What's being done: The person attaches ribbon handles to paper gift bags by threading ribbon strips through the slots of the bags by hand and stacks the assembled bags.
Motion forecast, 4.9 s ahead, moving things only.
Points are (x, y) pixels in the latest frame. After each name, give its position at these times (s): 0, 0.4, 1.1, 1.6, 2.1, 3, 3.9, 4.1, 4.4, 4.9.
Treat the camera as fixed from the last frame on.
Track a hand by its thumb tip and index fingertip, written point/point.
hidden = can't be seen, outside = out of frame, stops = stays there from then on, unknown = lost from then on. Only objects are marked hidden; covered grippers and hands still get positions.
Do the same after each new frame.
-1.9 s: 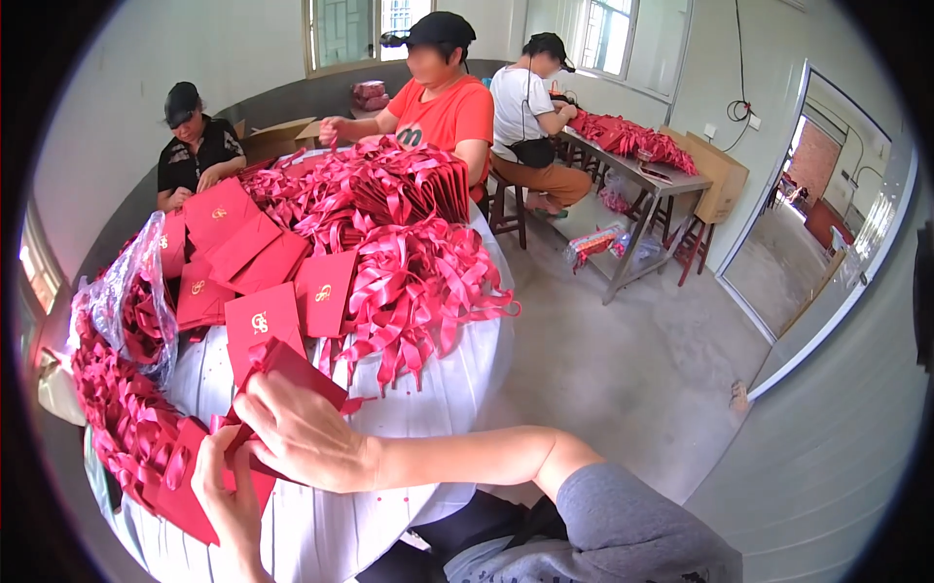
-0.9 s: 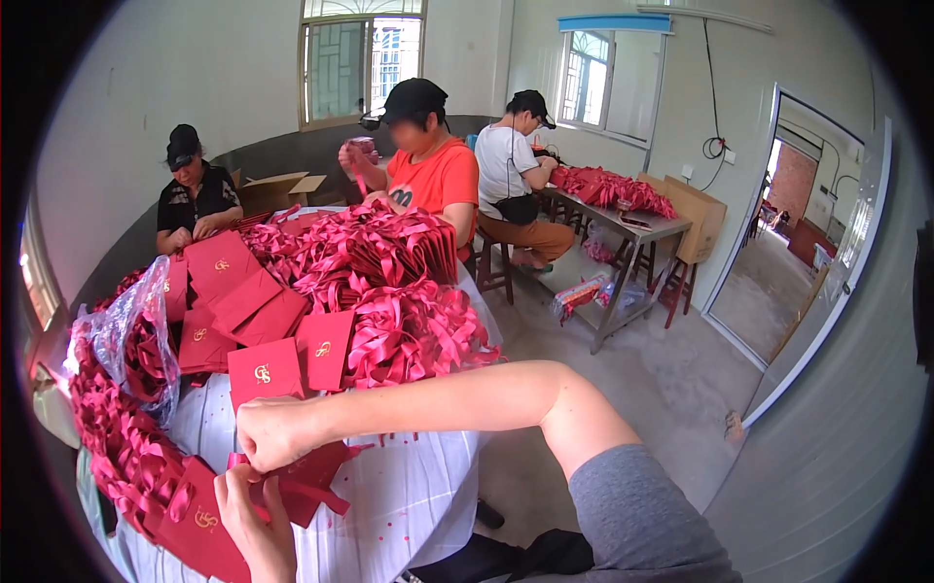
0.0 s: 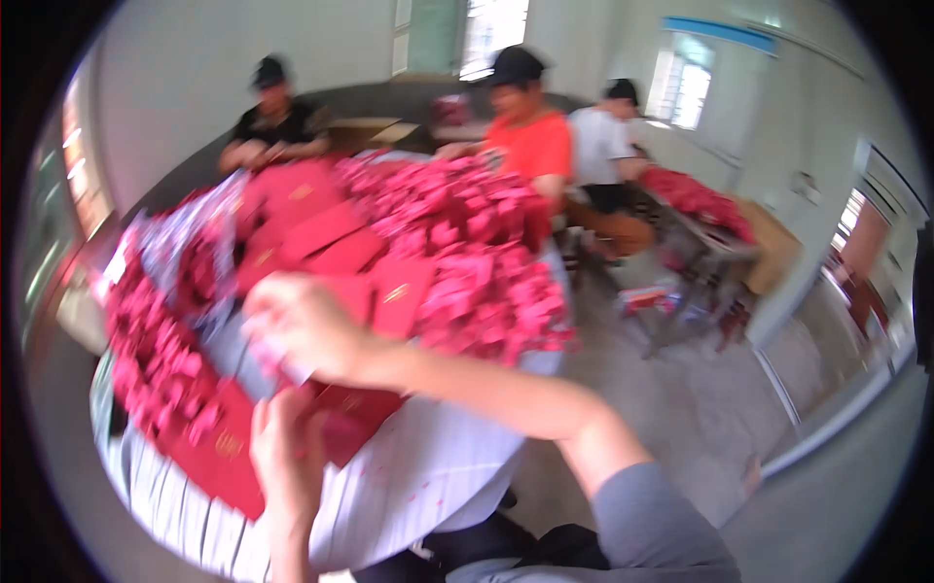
red paper gift bag with gold logo: (347, 415) (346, 391) (305, 396) (324, 410) (328, 413) (332, 399) (347, 388) (342, 389) (340, 396) (331, 403)
pink satin ribbon strip: (277, 364) (295, 375) (329, 425) (340, 450) (326, 438) (348, 438) (397, 401) (393, 395) (379, 410) (385, 429)
left hand: (314, 417)/(303, 396) (316, 422)/(314, 390) (281, 414)/(278, 390) (308, 432)/(306, 401) (311, 434)/(312, 404) (309, 413)/(301, 406) (328, 384)/(322, 374) (326, 382)/(323, 372) (319, 380)/(317, 370) (307, 375)/(308, 362)
right hand: (255, 329)/(255, 328) (342, 441)/(345, 415) (402, 442)/(400, 444) (288, 389)/(300, 374) (266, 363)/(275, 356) (384, 456)/(382, 453) (473, 390)/(470, 382) (476, 374)/(465, 368) (457, 361)/(442, 358) (352, 373)/(358, 379)

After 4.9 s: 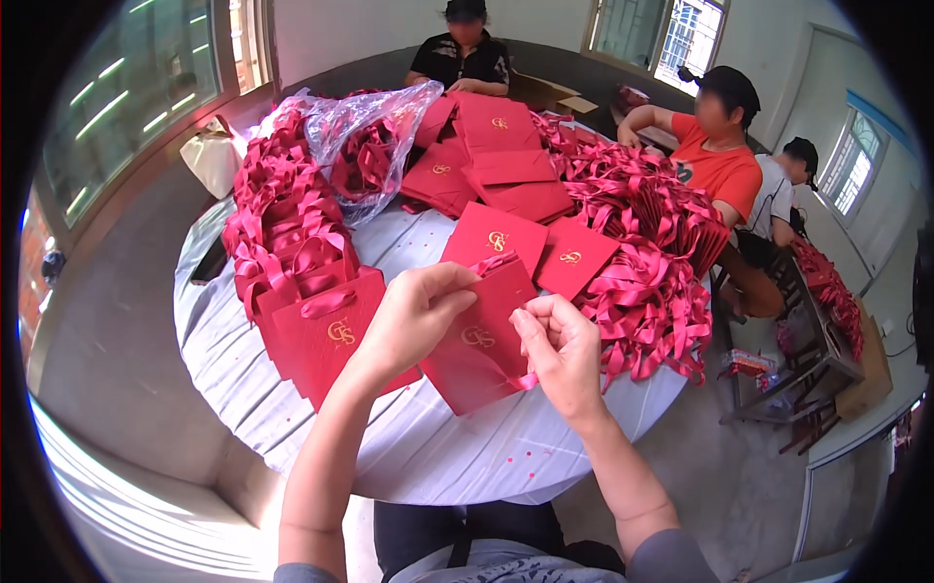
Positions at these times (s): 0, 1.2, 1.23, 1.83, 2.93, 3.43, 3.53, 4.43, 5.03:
red paper gift bag with gold logo: (479, 335) (516, 340) (521, 339) (530, 351) (516, 365) (530, 358) (530, 356) (537, 340) (532, 331)
pink satin ribbon strip: (522, 382) (538, 391) (540, 394) (534, 317) (542, 383) (556, 374) (556, 377) (545, 274) (543, 293)
left hand: (467, 299)/(471, 287) (507, 339)/(521, 317) (508, 341)/(523, 318) (509, 345)/(521, 338) (505, 345)/(509, 326) (514, 343)/(524, 323) (521, 345)/(527, 328) (546, 363)/(528, 330) (537, 342)/(531, 336)
right hand: (516, 315)/(518, 323) (534, 339)/(537, 346) (535, 339)/(538, 348) (543, 340)/(552, 343) (520, 336)/(515, 333) (528, 320)/(525, 316) (534, 312)/(533, 316) (576, 228)/(547, 225) (545, 280)/(536, 280)

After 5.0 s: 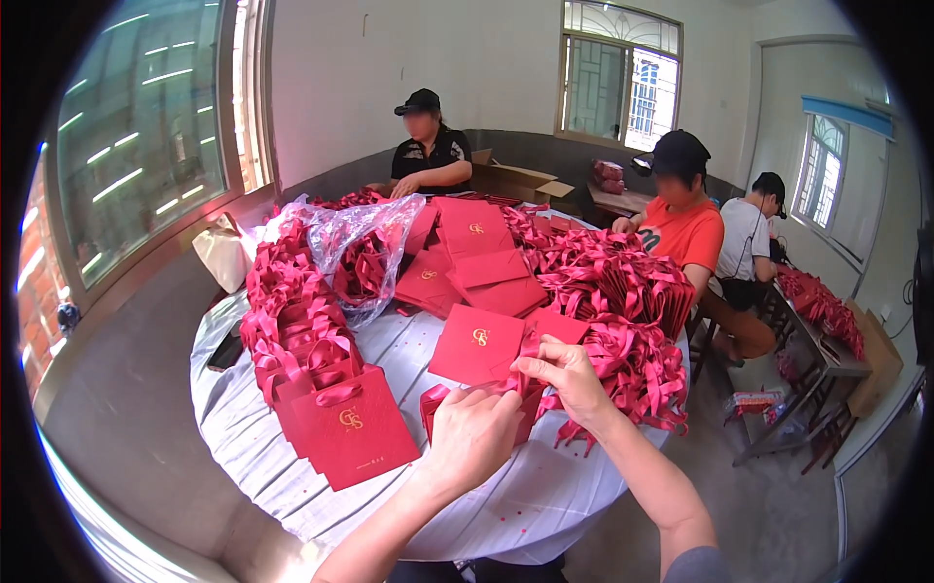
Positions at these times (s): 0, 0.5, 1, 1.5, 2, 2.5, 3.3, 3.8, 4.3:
red paper gift bag with gold logo: (511, 408) (511, 419) (503, 423) (507, 427) (501, 433) (482, 438) (471, 442) (464, 436) (476, 434)
pink satin ribbon strip: (518, 376) (512, 383) (498, 375) (502, 363) (501, 362) (496, 358) (492, 369) (504, 374) (513, 369)
left hand: (517, 417)/(510, 412) (516, 416)/(509, 413) (490, 408)/(493, 403) (492, 404)/(494, 402) (488, 408)/(488, 405) (453, 391)/(458, 382) (440, 407)/(461, 399) (436, 367)/(437, 371) (453, 357)/(452, 342)
right hand: (520, 365)/(512, 366) (688, 144)/(666, 135) (508, 382)/(529, 396) (492, 381)/(486, 378) (493, 366)/(492, 368) (487, 372)/(487, 367) (482, 387)/(481, 374) (496, 387)/(498, 376) (510, 374)/(498, 370)

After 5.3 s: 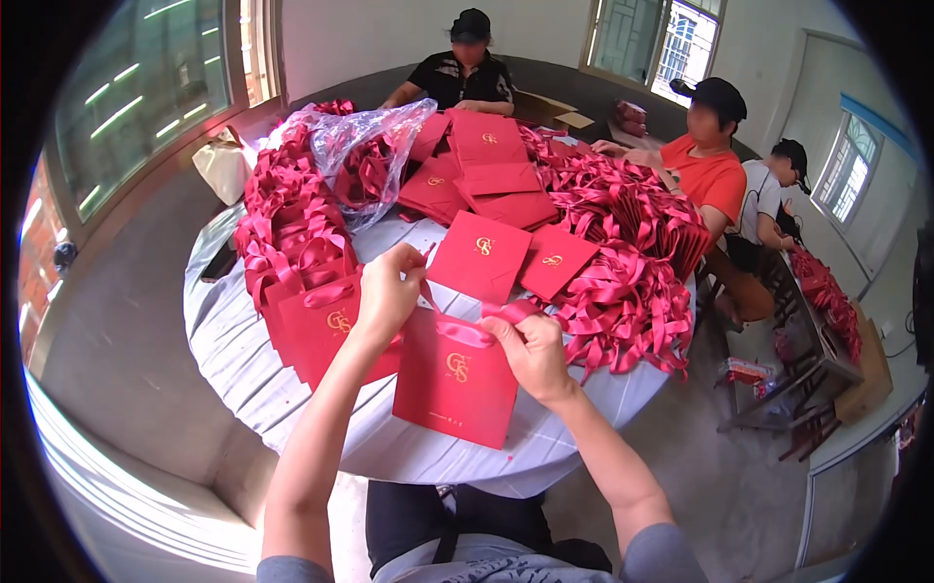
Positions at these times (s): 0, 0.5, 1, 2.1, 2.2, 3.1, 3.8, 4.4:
red paper gift bag with gold logo: (455, 376) (475, 379) (485, 392) (497, 403) (500, 405) (503, 400) (490, 363) (495, 367)
pink satin ribbon strip: (506, 312) (518, 305) (518, 306) (453, 320) (452, 321) (458, 317) (489, 296) (498, 278)
left hand: (418, 269)/(415, 259) (445, 331)/(450, 331) (460, 337)/(456, 331) (474, 351)/(470, 331) (477, 359)/(471, 339) (478, 359)/(467, 326) (444, 326)/(447, 313) (449, 331)/(454, 306)
right hand: (486, 327)/(486, 324) (501, 315)/(501, 309) (502, 312)/(504, 315) (457, 313)/(445, 311) (449, 321)/(440, 320) (462, 330)/(464, 335) (526, 261)/(528, 314) (491, 285)/(495, 284)

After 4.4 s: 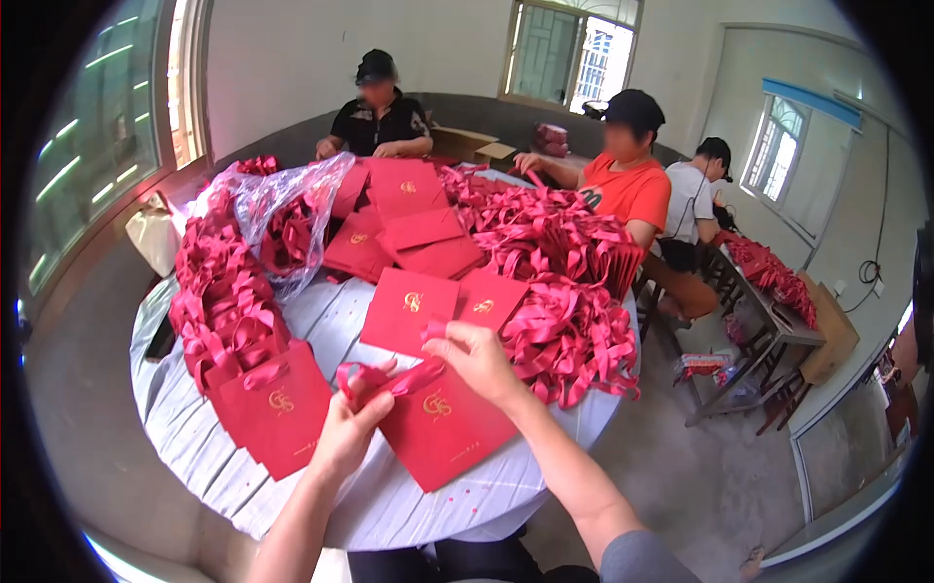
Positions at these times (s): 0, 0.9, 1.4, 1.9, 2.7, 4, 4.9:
red paper gift bag with gold logo: (445, 423) (286, 414) (301, 429) (251, 377) (240, 379) (249, 386) (249, 386)
pink satin ribbon strip: (433, 334) (284, 317) (301, 350) hidden hidden hidden hidden
red paper gift bag with gold logo: (409, 312) (409, 312) (409, 312) (409, 312) (407, 306) (425, 407) (427, 415)
stack of red gift bags with ribbon handles: (269, 404) (269, 404) (257, 399) (234, 344) (225, 346) (233, 351) (233, 351)
left hand: (393, 395)/(394, 368) (172, 348)/(119, 316) (289, 441)/(209, 399) (239, 379)/(174, 352) (220, 398)/(160, 368) (327, 391)/(312, 336) (366, 405)/(372, 386)
right hand: (428, 343)/(431, 340) (286, 337)/(296, 322) (314, 420)/(320, 381) (263, 357)/(283, 317) (357, 337)/(362, 307) (446, 367)/(436, 353) (433, 397)/(441, 365)

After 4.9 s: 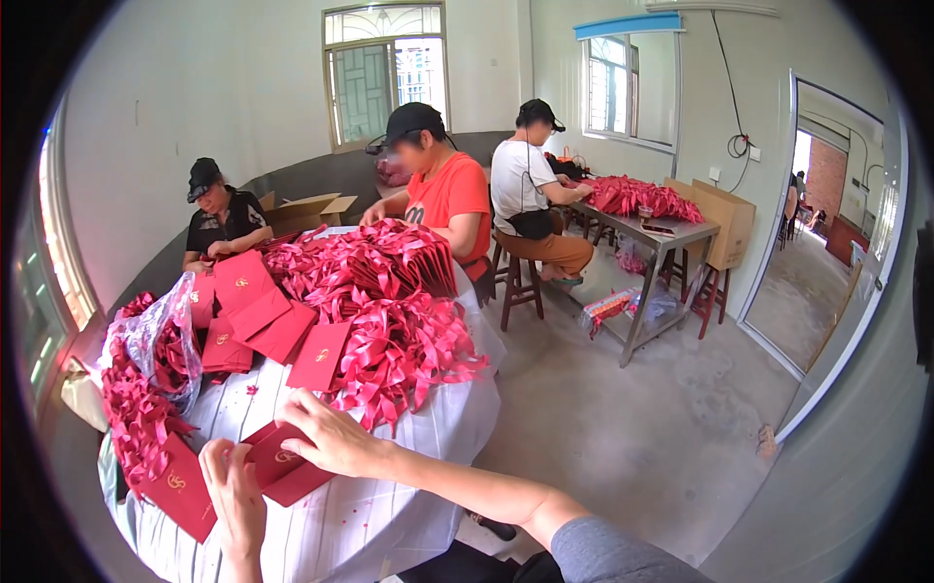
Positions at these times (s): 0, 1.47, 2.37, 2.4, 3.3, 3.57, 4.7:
red paper gift bag with gold logo: (285, 461) (254, 414) (290, 471) (290, 472) (278, 466) (282, 471) (261, 456)
pink satin ribbon strip: hidden hidden (234, 410) (235, 423) (229, 455) (215, 456) (274, 443)
left hand: (246, 468)/(241, 451) (221, 451)/(219, 439) (231, 445)/(267, 455) (223, 442)/(268, 453) (248, 443)/(262, 445) (252, 448)/(252, 435) (257, 460)/(250, 432)
right hand: (290, 446)/(283, 418) (345, 359)/(335, 347) (250, 405)/(242, 404) (242, 432)/(233, 431) (242, 441)/(236, 426) (211, 450)/(212, 448) (267, 445)/(273, 440)

